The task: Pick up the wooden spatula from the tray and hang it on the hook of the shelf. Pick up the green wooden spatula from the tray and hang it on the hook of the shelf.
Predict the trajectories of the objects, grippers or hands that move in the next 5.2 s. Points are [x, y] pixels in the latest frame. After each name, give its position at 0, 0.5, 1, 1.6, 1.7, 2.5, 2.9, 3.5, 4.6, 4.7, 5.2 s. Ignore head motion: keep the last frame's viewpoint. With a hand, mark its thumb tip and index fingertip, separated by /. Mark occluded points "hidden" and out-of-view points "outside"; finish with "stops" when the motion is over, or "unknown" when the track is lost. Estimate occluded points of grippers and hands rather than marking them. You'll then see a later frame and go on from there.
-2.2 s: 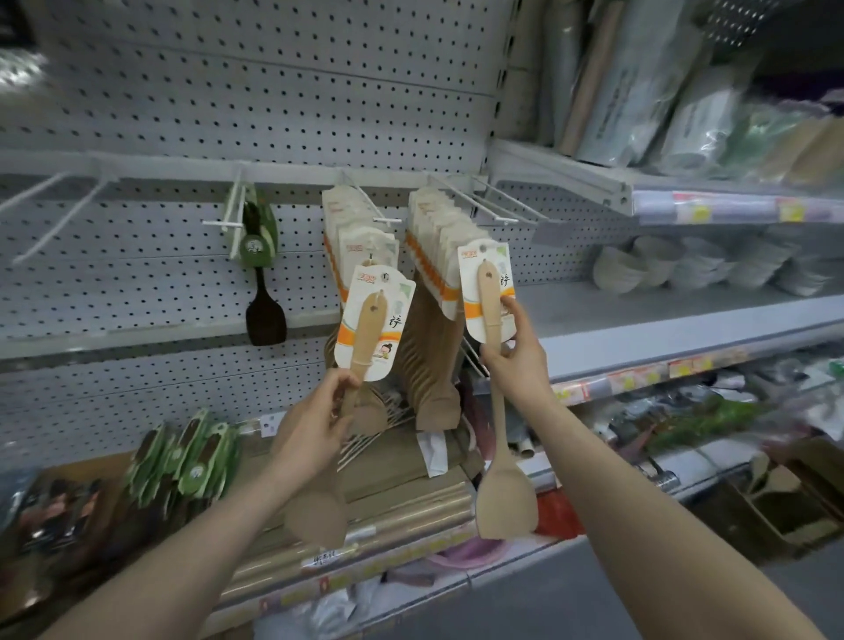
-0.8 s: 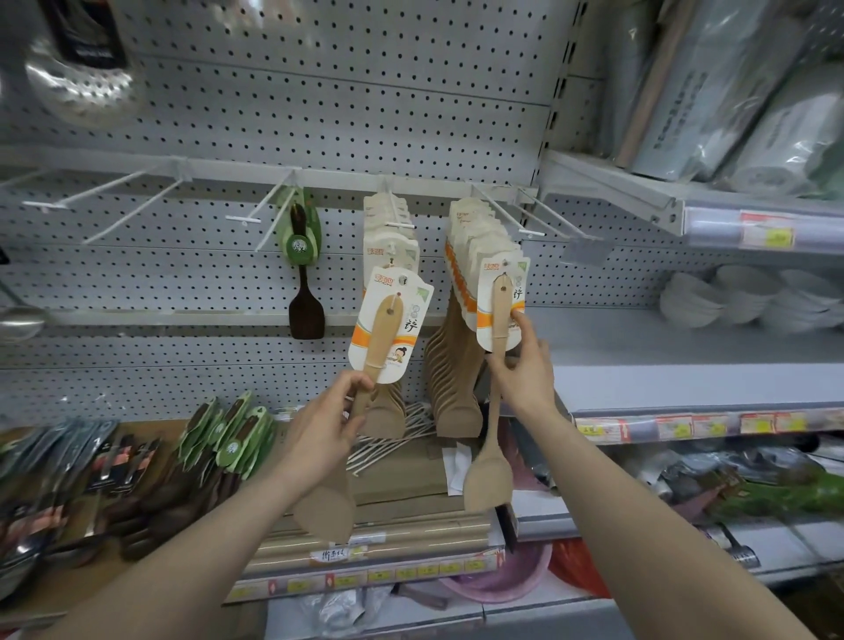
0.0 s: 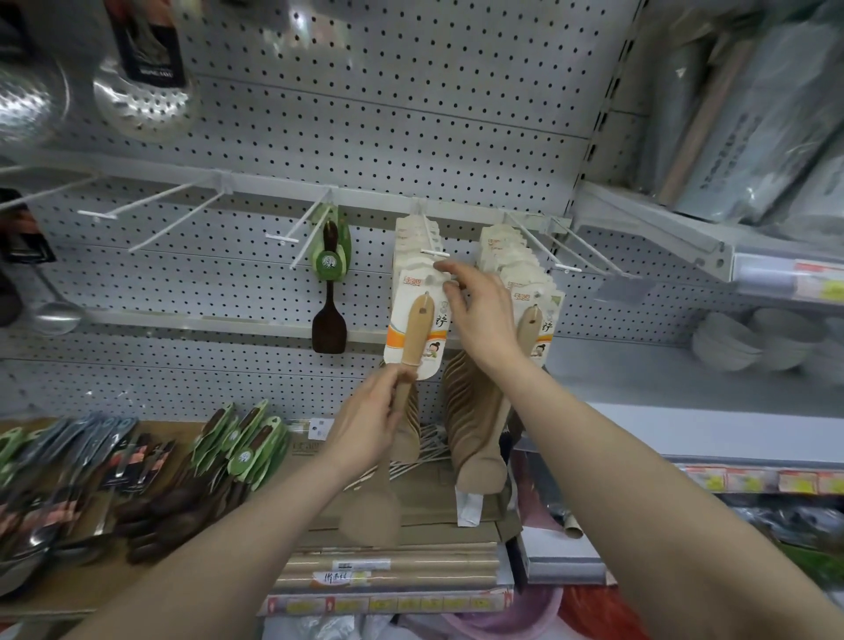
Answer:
light wooden spatula with white and orange card: [509, 387] [509, 387] [514, 373] [525, 367] [522, 368] [514, 371] [514, 370] [505, 378] [450, 391] [450, 391] hidden
light wooden spatula with white and orange card: [398, 400] [403, 385] [416, 354] [417, 363] [419, 360] [407, 364] [413, 362] [408, 367] [367, 378] [367, 378] hidden
left hand: [401, 409]/[415, 379] [400, 414]/[417, 368] [425, 300]/[436, 259] [416, 294]/[431, 258] [415, 295]/[432, 256] [407, 290]/[430, 255] [407, 299]/[428, 250] [384, 303]/[411, 266] [136, 408]/[132, 353] [34, 447]/[31, 389] outside
right hand: [451, 284]/[439, 264] [444, 282]/[434, 265] [520, 303]/[522, 286] [526, 304]/[523, 287] [521, 307]/[525, 291] [518, 306]/[525, 288] [511, 315]/[517, 290] [490, 299]/[470, 261] [240, 388]/[242, 342] [145, 417]/[154, 365] outside

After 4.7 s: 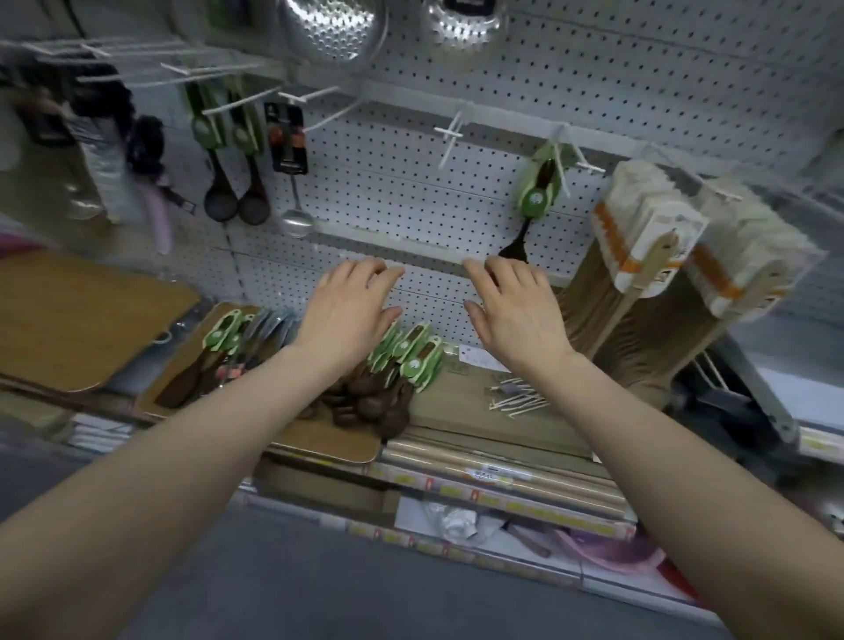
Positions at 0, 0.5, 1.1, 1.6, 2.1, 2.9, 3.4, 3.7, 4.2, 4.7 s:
dark wooden spatula with green card: [199, 360] [199, 360] [199, 360] [199, 360] [202, 355] [134, 398] [100, 396] [87, 398] [69, 376] [133, 329]
dark wooden spatula with green card: [218, 363] [218, 363] [218, 363] [218, 363] [218, 363] [193, 379] [178, 381] [173, 379] [157, 363] [217, 361]
left hand: [397, 310]/[394, 267] [126, 383]/[116, 345] [87, 377]/[91, 356] [174, 374]/[182, 359] [189, 364]/[195, 347] [127, 402]/[128, 378] [96, 401]/[94, 373] [84, 403]/[84, 375] [65, 380]/[86, 341] [123, 333]/[149, 312]
right hand: [472, 303]/[477, 263] [215, 351]/[217, 313] [172, 356]/[175, 332] [225, 372]/[223, 353] [235, 353]/[232, 342] [204, 366]/[200, 346] [184, 363]/[201, 344] [195, 364]/[188, 344] [193, 342]/[183, 315] [261, 326]/[254, 304]

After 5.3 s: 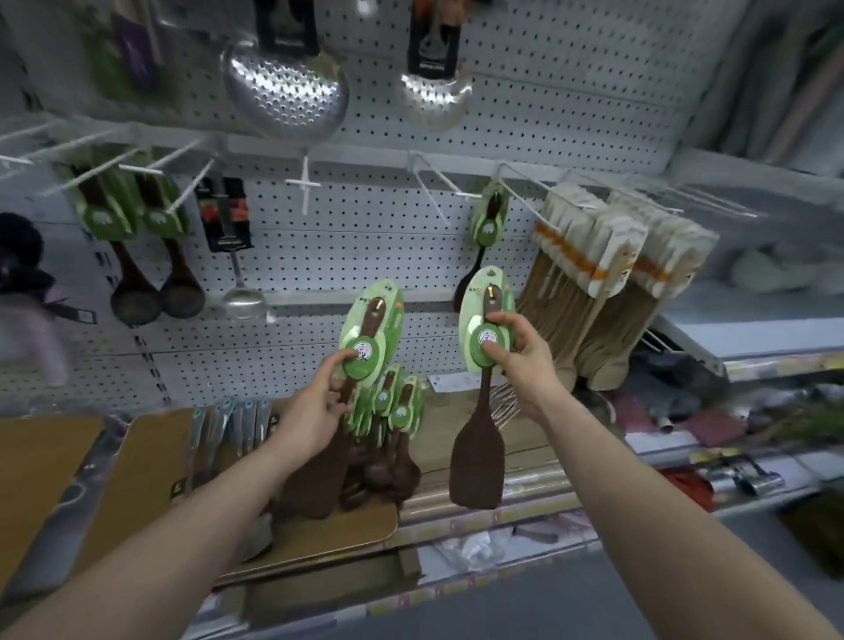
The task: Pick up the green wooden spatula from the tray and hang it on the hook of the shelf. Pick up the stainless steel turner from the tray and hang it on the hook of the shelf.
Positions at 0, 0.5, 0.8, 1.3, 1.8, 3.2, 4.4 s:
dark wooden spatula with green card: [344, 396] [438, 360] [449, 347] [470, 314] [517, 319] [537, 294] [479, 318]
dark wooden spatula with green card: [485, 385] [551, 343] [541, 334] [515, 294] [498, 263] stops
left hand: [337, 402]/[360, 354] [424, 369]/[438, 320] [429, 357]/[445, 308] [445, 332]/[463, 277] [491, 344]/[507, 287] [506, 338]/[523, 309] [205, 488]/[206, 450]
right hand: [482, 347]/[484, 322] [555, 305]/[567, 270] [546, 302]/[555, 265] [517, 259]/[535, 215] [551, 251]/[548, 223] [548, 219]/[541, 212] [320, 447]/[326, 411]

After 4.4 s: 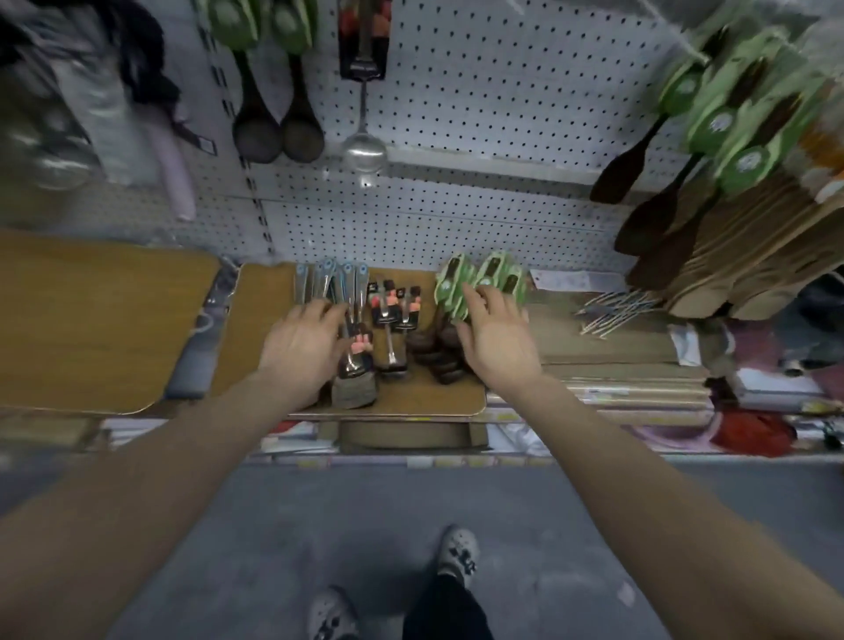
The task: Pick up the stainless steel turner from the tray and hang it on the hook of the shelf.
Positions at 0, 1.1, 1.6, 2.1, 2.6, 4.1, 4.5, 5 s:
steel turner with blue-tipped handle: [302, 330] [302, 331] [278, 332] [269, 345] [289, 366] [507, 252] [508, 241] [524, 211]
steel turner with blue-tipped handle: [352, 333] [352, 333] [352, 337] [362, 325] [394, 334] [628, 234] [621, 226] [604, 167]
left hand: [346, 340]/[344, 304] [308, 338]/[301, 319] [275, 326]/[284, 307] [267, 338]/[283, 325] [294, 350]/[305, 324] [508, 245]/[527, 206] [509, 235]/[533, 197] [520, 211]/[551, 168]
right hand: [462, 322]/[468, 286] [365, 341]/[359, 323] [346, 315]/[342, 298] [353, 306]/[358, 269] [382, 300]/[385, 259] [650, 192]/[693, 107] [649, 179]/[721, 83] [626, 121]/[670, 38]

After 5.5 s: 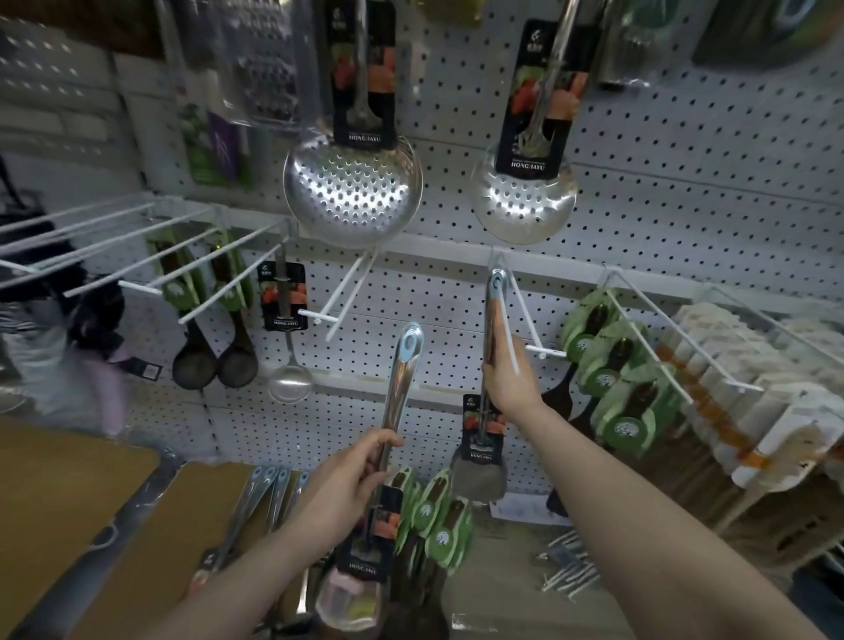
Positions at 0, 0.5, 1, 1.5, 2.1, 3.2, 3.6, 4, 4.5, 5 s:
steel turner with blue-tipped handle: [378, 475] [384, 515] [459, 537] [468, 496] [483, 431] [475, 416] stops
steel turner with blue-tipped handle: [487, 383] [472, 366] stops
steel turner with blue-tipped handle: [224, 544] [224, 544] [224, 544] [224, 544] [224, 544] [224, 544] [224, 544] [224, 544] [206, 567] [169, 573]
steel turner with blue-tipped handle: [260, 569] [260, 569] [260, 569] [260, 569] [260, 569] [260, 569] [260, 569] [260, 569] [263, 569] [270, 550]
left hand: [386, 476]/[402, 441] [391, 522]/[411, 492] [467, 542]/[489, 513] [471, 498]/[495, 472] [480, 448]/[506, 417] [204, 621]/[224, 588] outside/[194, 609] [211, 589]/[213, 556] [208, 578]/[217, 540] [182, 584]/[200, 535]
right hand: [492, 367]/[499, 333] [496, 380]/[486, 352] [542, 382]/[529, 372] [530, 356]/[518, 340] [522, 317]/[508, 302] [347, 585]/[360, 542] [295, 603]/[298, 569] [265, 566]/[270, 534] [262, 542]/[271, 511] [273, 533]/[279, 490]

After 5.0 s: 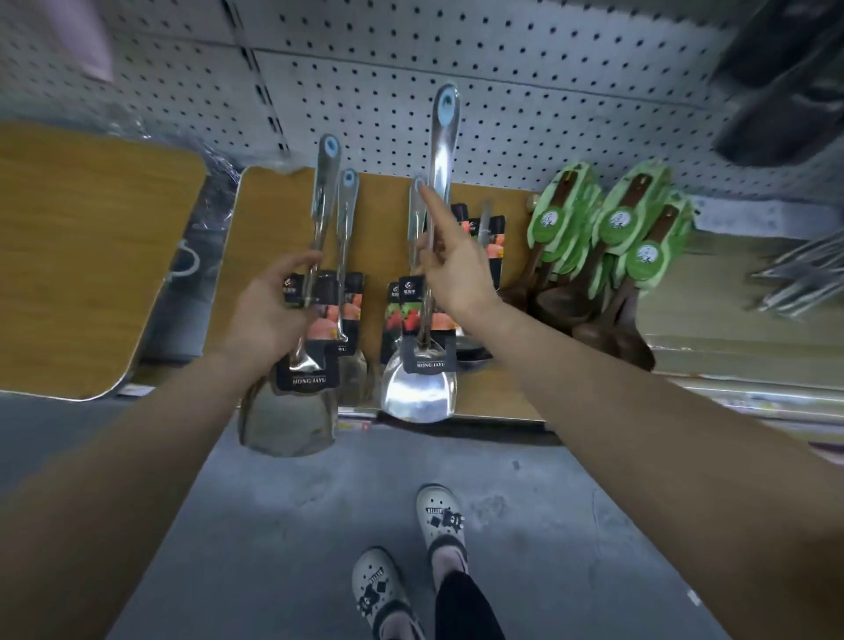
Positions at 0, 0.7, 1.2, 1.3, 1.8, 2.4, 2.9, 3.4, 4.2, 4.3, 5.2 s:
steel turner with blue-tipped handle: [307, 301] [619, 628] hidden hidden hidden hidden hidden hidden hidden hidden outside
steel turner with blue-tipped handle: [430, 271] outside outside outside outside outside outside outside stops
left hand: [324, 313]/[327, 253] [517, 412]/[602, 341] [831, 295]/outside outside [824, 245]/outside outside unknown
right hand: [432, 248]/[429, 187] outside unknown

